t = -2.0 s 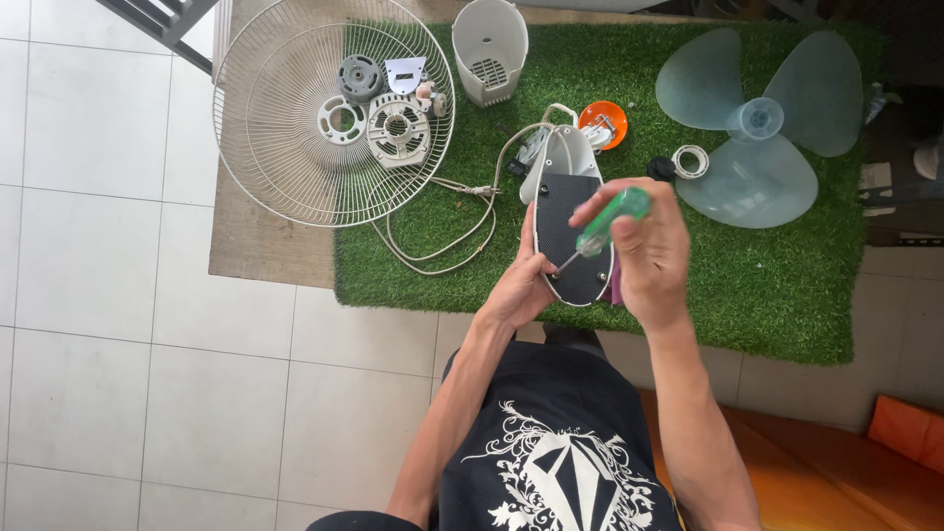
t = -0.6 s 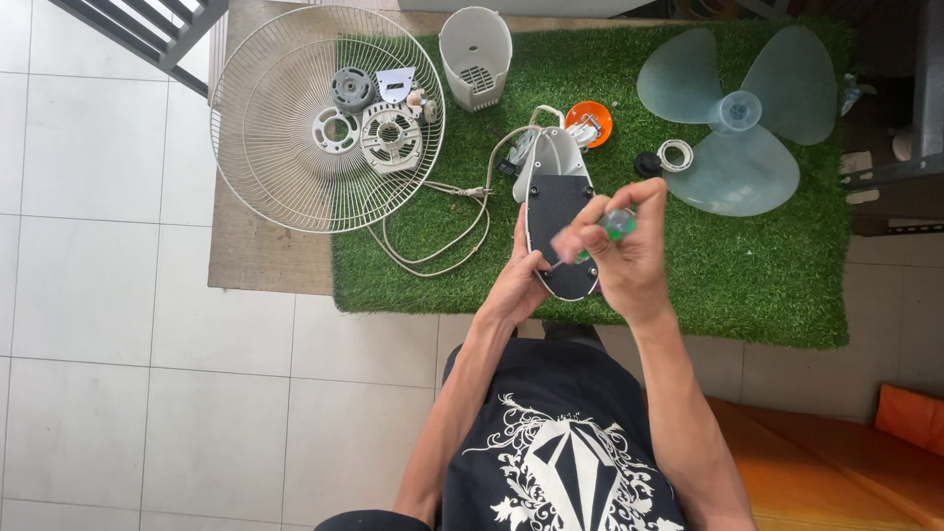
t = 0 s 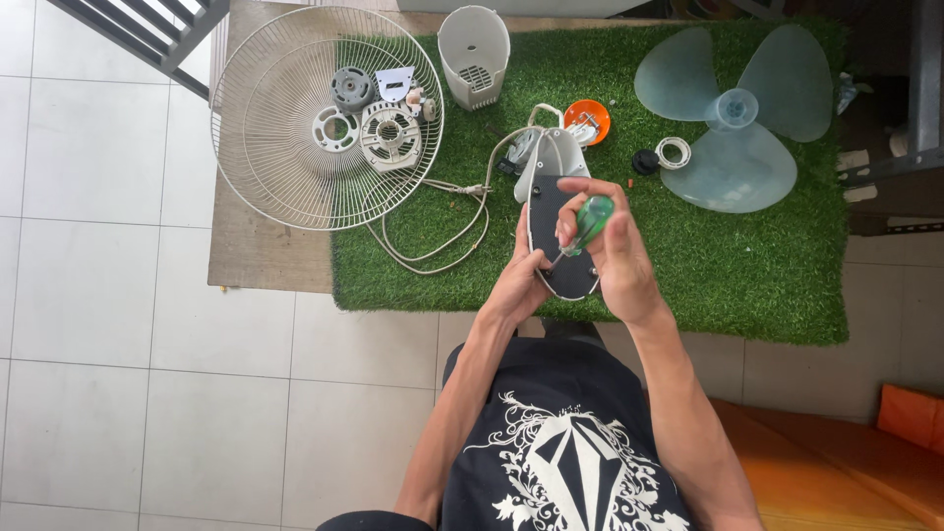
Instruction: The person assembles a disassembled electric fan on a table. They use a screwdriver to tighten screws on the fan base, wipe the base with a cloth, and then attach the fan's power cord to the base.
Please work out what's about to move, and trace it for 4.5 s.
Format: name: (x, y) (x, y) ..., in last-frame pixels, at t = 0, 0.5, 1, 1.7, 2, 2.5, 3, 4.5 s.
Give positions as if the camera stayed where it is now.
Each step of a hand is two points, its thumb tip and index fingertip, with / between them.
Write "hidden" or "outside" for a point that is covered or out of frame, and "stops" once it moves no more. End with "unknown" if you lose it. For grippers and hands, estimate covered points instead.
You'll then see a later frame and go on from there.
green-handled screwdriver: (584, 230) (583, 239) (586, 256) (588, 262) (590, 260) (598, 270) (658, 249) (657, 224)
white fan base with black bottom plate: (556, 224) (559, 223) (558, 222) (561, 221) (557, 222) (558, 222) (549, 213) (540, 212)
left hand: (547, 266)/(528, 203) (547, 267)/(527, 203) (545, 264)/(525, 202) (549, 265)/(529, 202) (546, 265)/(526, 204) (549, 264)/(525, 201) (535, 258)/(517, 199) (568, 258)/(519, 216)
right hand: (622, 220)/(574, 198) (624, 233)/(587, 204) (621, 256)/(597, 235) (592, 266)/(587, 248) (621, 265)/(584, 246) (622, 276)/(610, 253) (723, 248)/(707, 241) (719, 203)/(699, 191)

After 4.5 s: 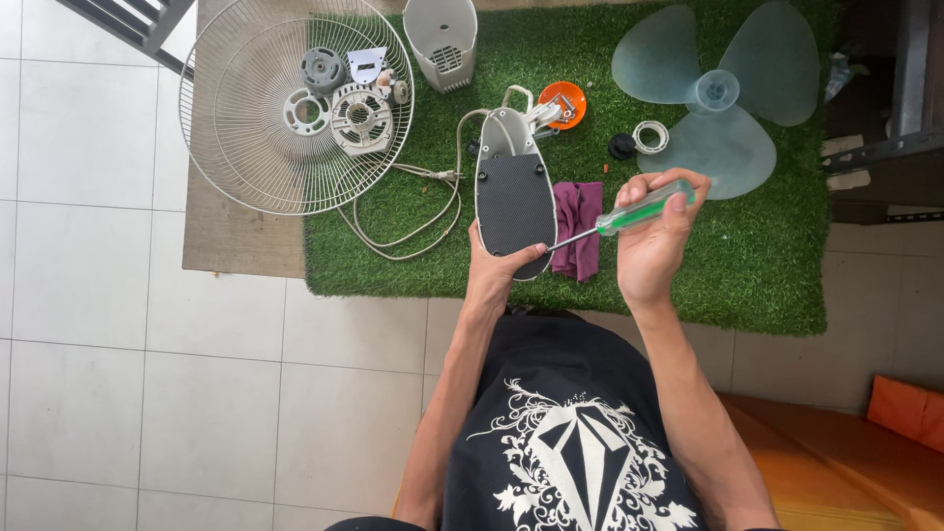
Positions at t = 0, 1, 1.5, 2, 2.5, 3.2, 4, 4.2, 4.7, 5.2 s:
green-handled screwdriver: (622, 218) (638, 213) (640, 216) (602, 226) (595, 232) (603, 222) (593, 235) (603, 233) (593, 230) (601, 248)
left hand: (541, 251)/(495, 208) (545, 254)/(496, 211) (546, 252)/(494, 211) (543, 255)/(492, 213) (545, 256)/(493, 215) (544, 262)/(495, 219) (538, 255)/(484, 225) (538, 252)/(489, 229) (531, 255)/(485, 219) (536, 253)/(493, 221)
right hand: (684, 197)/(667, 184) (717, 180)/(686, 177) (718, 186)/(685, 186) (637, 221)/(616, 191) (633, 226)/(598, 209) (610, 219)/(604, 200) (609, 237)/(603, 217) (610, 216)/(602, 209) (608, 218)/(594, 199) (607, 241)/(593, 216)

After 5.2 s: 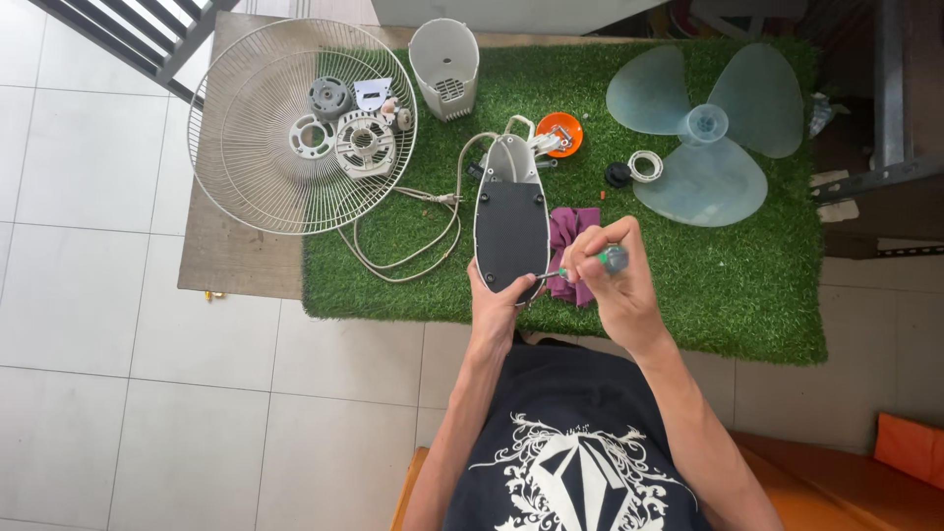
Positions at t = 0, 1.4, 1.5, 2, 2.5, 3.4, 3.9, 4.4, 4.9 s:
green-handled screwdriver: (590, 264) (571, 262) (577, 263) (593, 262) (576, 262) (565, 268) (608, 232) (591, 246) hidden
white fan base with black bottom plate: (512, 229) (510, 231) (513, 232) (511, 235) (508, 236) (508, 234) (509, 236) (526, 229) (528, 248)
left hand: (531, 277)/(491, 246) (529, 279)/(493, 253) (531, 282)/(493, 252) (529, 284)/(492, 257) (528, 286)/(492, 258) (523, 284)/(489, 257) (509, 276)/(497, 263) (504, 273)/(497, 240) (516, 276)/(504, 250)
right hand: (595, 256)/(583, 235) (597, 266)/(570, 241) (598, 269)/(575, 244) (593, 246)/(615, 238) (580, 269)/(581, 237) (556, 280)/(589, 267) (616, 224)/(644, 233) (596, 262)/(608, 262) (561, 214)/(555, 213)

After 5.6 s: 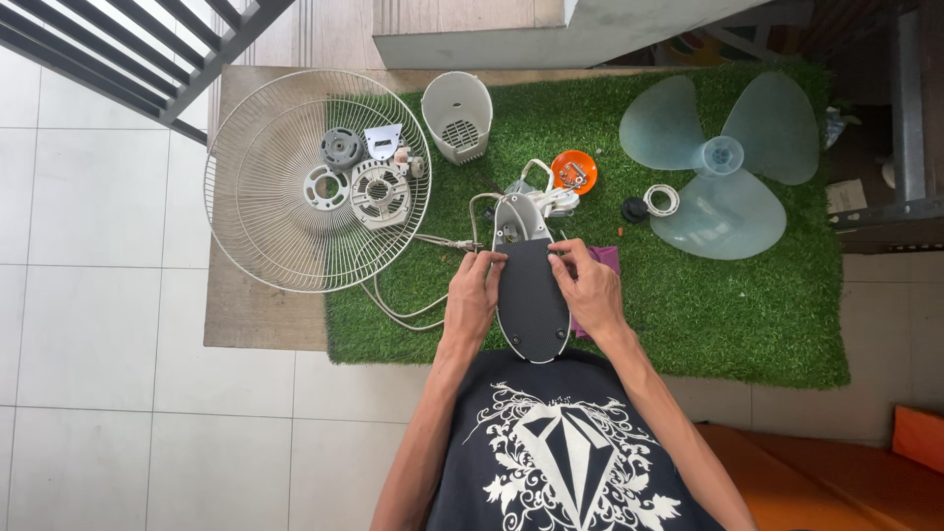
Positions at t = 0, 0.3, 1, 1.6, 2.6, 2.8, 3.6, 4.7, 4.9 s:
white fan base with black bottom plate: (531, 286) (534, 285) (529, 296) (496, 302) (451, 264) (437, 249) (384, 248) stops
purple cloth: (605, 268) (605, 268) (605, 268) (605, 268) (605, 268) (605, 268) (539, 288) (349, 206) (312, 181)
left hand: (500, 263)/(502, 257) (503, 261)/(494, 243) (494, 257)/(476, 226) (492, 261)/(482, 242) (452, 287)/(442, 262) (434, 279)/(431, 259) (453, 275)/(454, 248) (373, 216)/(363, 200) (356, 204)/(340, 186)
right hand: (552, 260)/(556, 247) (549, 267)/(558, 248) (547, 270)/(554, 263) (533, 279)/(542, 271) (570, 283)/(587, 272) (564, 288)/(586, 272) (578, 282)/(565, 283) (402, 242)/(407, 227) (411, 256)/(417, 235)

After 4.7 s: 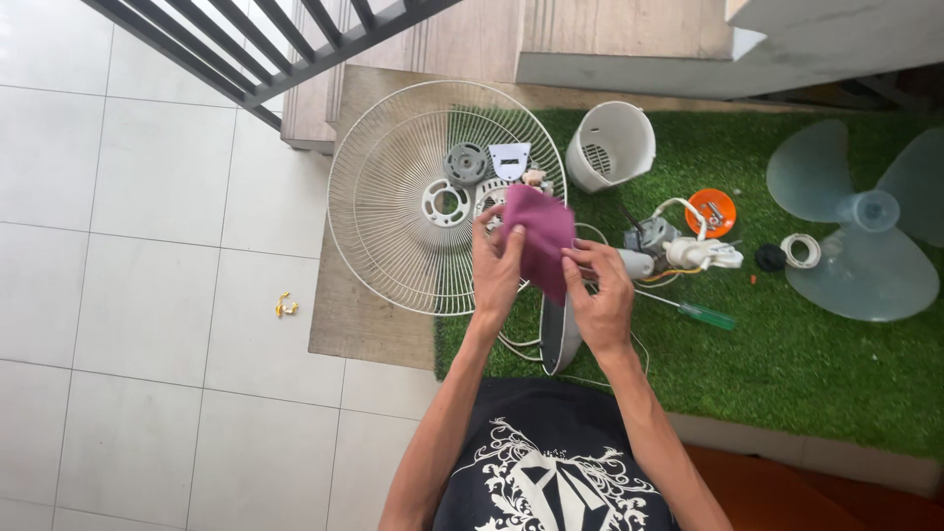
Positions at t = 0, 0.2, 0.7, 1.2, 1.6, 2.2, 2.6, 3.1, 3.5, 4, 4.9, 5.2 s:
purple cloth: (538, 236) (500, 208) (547, 239) (548, 243) (573, 231) (638, 311) (701, 287) (750, 252) (758, 225) (760, 235) (731, 295) (754, 220)
small white slotted plate: (509, 161) (509, 161) (509, 161) (502, 153) (527, 214) (644, 282) (661, 284) (682, 286) (698, 288) (718, 279) (717, 265) (696, 303)
left hand: (520, 230)/(502, 208) (508, 218)/(485, 193) (517, 185)/(509, 163) (500, 177)/(502, 152) (504, 221)/(510, 225) (597, 270)/(632, 246) (642, 261)/(672, 233) (676, 247)/(710, 227) (679, 250)/(713, 237) (685, 254)/(715, 220) (671, 252)/(706, 230) (675, 251)/(700, 226)
right hand: (562, 267)/(567, 250) (559, 278)/(566, 255) (550, 237)/(554, 217) (556, 235)/(555, 222) (578, 231)/(585, 201) (622, 323)/(631, 303) (687, 302)/(693, 286) (733, 267)/(743, 251) (740, 234)/(750, 225) (748, 241)/(756, 237) (706, 318)/(716, 304) (741, 236)/(753, 225)

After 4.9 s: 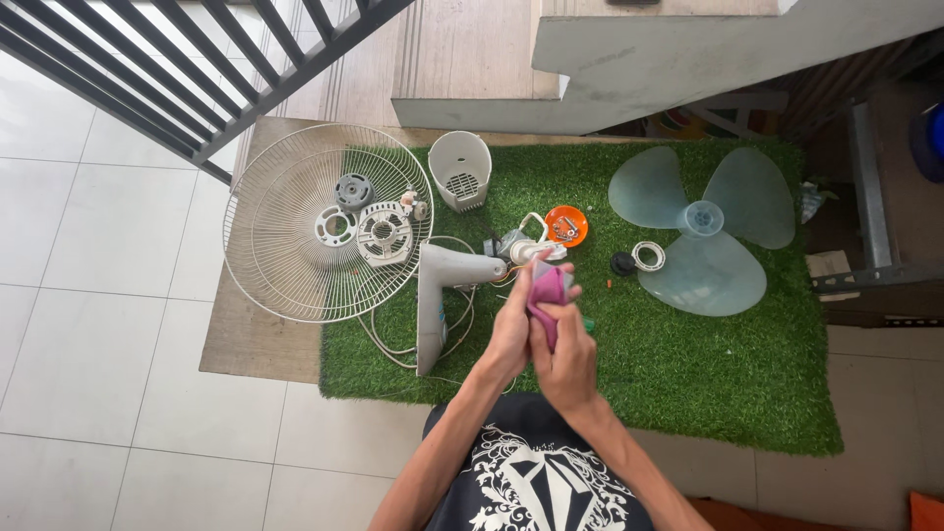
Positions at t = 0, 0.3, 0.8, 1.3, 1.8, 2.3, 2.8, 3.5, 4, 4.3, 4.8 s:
purple cloth: (547, 295) (556, 232) (556, 241) (565, 250) (575, 321) (546, 276) (536, 265) (551, 275) (574, 273) (548, 329) (549, 303)
small white slotted plate: (549, 277) (546, 315) (548, 320) (545, 310) (539, 307) (531, 293) (529, 291) (526, 286) (539, 295) (533, 289) (549, 281)
left hand: (521, 272)/(553, 255) (530, 274)/(556, 256) (531, 281)/(557, 262) (534, 285)/(565, 271) (539, 284)/(543, 267) (512, 270)/(538, 246) (520, 279)/(555, 269) (499, 267)/(535, 242) (504, 273)/(548, 251) (492, 267)/(537, 251) (517, 278)/(546, 250)
right hand: (533, 318)/(542, 306) (551, 246)/(562, 239) (553, 243)/(565, 234) (559, 252)/(571, 248) (568, 326)/(583, 314) (537, 294)/(545, 288) (532, 251)/(541, 241) (537, 271)/(558, 272) (569, 247)/(586, 257) (544, 302)/(561, 310) (537, 298)/(551, 301)

